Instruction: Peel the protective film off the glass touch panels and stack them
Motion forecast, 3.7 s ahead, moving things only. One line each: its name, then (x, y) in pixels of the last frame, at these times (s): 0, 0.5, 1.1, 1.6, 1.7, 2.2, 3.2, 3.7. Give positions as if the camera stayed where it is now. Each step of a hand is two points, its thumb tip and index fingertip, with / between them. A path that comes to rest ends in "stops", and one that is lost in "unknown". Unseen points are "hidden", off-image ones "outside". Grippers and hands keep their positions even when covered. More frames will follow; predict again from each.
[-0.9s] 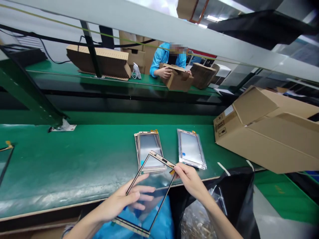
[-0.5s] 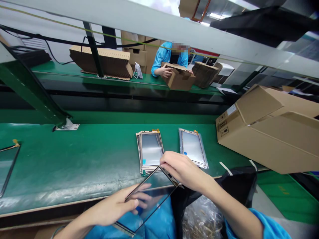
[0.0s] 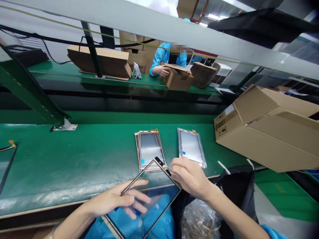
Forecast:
black-framed glass touch panel: (142, 201) (139, 194) (138, 184) (136, 158) (138, 160) (137, 160) (149, 162) (148, 162)
thin beige protective strip: (168, 173) (179, 158) (176, 181) hidden hidden hidden hidden hidden
left hand: (136, 201)/(148, 182) (134, 193)/(144, 176) (134, 177)/(141, 163) (127, 159)/(129, 147) (130, 162)/(131, 149) (131, 165)/(134, 151) (144, 165)/(145, 154) (146, 170)/(146, 156)
right hand: (174, 170)/(170, 175) (187, 160)/(185, 158) (179, 188)/(177, 193) (199, 196)/(194, 195) (171, 185)/(168, 184) (162, 180)/(159, 184) (206, 211)/(206, 220) (176, 189)/(176, 191)

